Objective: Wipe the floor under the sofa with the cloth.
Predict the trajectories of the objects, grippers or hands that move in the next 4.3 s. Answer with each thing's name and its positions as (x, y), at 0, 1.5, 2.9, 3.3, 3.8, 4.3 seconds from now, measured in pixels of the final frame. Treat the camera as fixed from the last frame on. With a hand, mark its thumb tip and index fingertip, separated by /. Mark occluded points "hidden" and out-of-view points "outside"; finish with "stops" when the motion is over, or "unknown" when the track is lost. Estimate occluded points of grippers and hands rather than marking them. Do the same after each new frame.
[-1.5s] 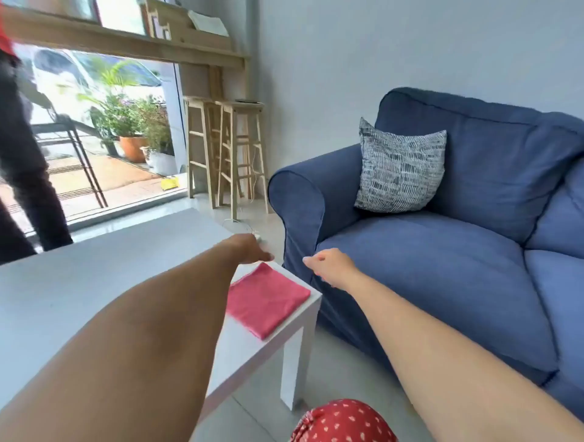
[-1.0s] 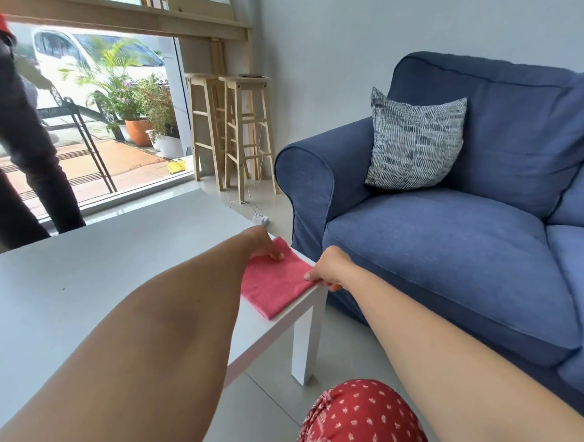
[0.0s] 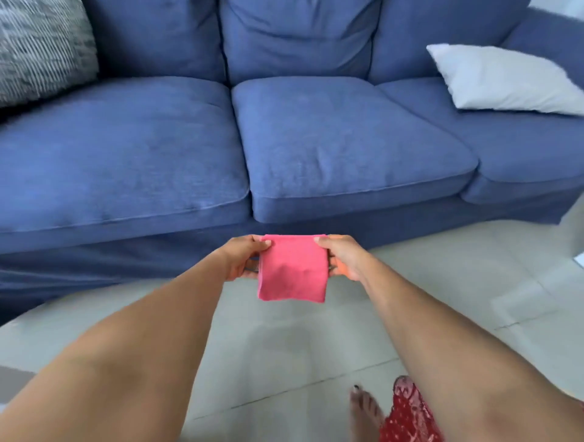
pink cloth: (293, 268) (365, 267) (303, 290) (300, 273) (305, 272) (299, 271)
left hand: (270, 246)/(273, 245) (291, 296)/(284, 278) (267, 299)/(255, 281) (262, 298)/(256, 281) (259, 300)/(255, 282) (216, 308)/(199, 297)
right hand: (315, 242)/(313, 245) (343, 263)/(358, 258) (290, 306)/(289, 287) (279, 275)/(287, 266) (284, 273)/(292, 263) (282, 269)/(285, 262)

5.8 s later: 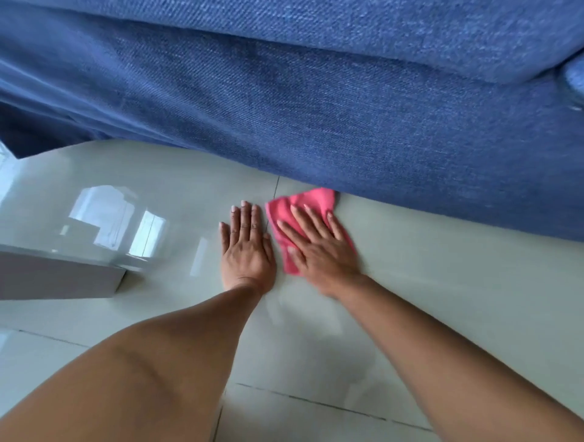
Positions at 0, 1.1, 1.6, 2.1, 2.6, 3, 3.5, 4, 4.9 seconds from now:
pink cloth: (308, 223) (323, 241) (442, 250) (548, 261) outside (446, 231) (444, 234) (428, 226) (320, 269)
left hand: (262, 233)/(250, 206) (263, 236)/(251, 207) (379, 247)/(372, 216) (380, 250)/(373, 217) (383, 219)/(358, 200) (372, 214)/(353, 203) (295, 212)/(282, 186) (287, 214)/(283, 187) (274, 241)/(264, 211)
right hand: (294, 248)/(285, 220) (299, 265)/(301, 233) (411, 251)/(431, 227) (513, 247)/(537, 235) (567, 275)/outside (421, 224)/(419, 210) (413, 216)/(435, 208) (410, 210)/(414, 202) (301, 298)/(296, 267)

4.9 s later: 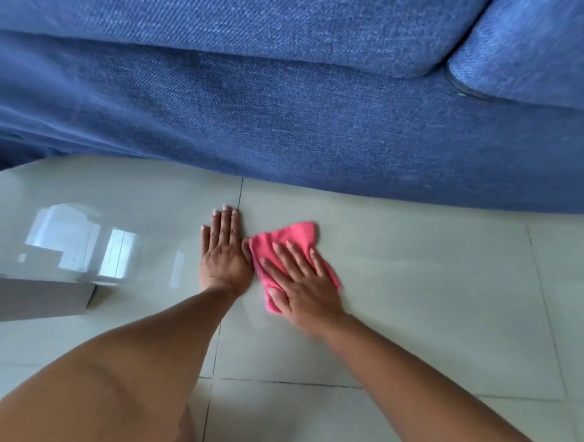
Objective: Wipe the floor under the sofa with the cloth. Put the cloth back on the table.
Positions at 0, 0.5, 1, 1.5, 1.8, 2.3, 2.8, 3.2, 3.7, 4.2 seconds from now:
pink cloth: (290, 260) (299, 202) (361, 210) (354, 245) (312, 210) (293, 282) (245, 315) hidden hidden hidden
left hand: (244, 238)/(231, 211) (240, 236)/(233, 210) (230, 241)/(229, 215) (225, 241)/(224, 209) (234, 240)/(225, 211) (236, 259)/(234, 247) (150, 209)/(232, 271) unknown
right hand: (275, 289)/(267, 261) (277, 202)/(281, 184) (335, 203)/(341, 186) (333, 267)/(334, 240) (289, 218)/(297, 192) (292, 288)/(280, 281) (337, 219)/(219, 266) unknown

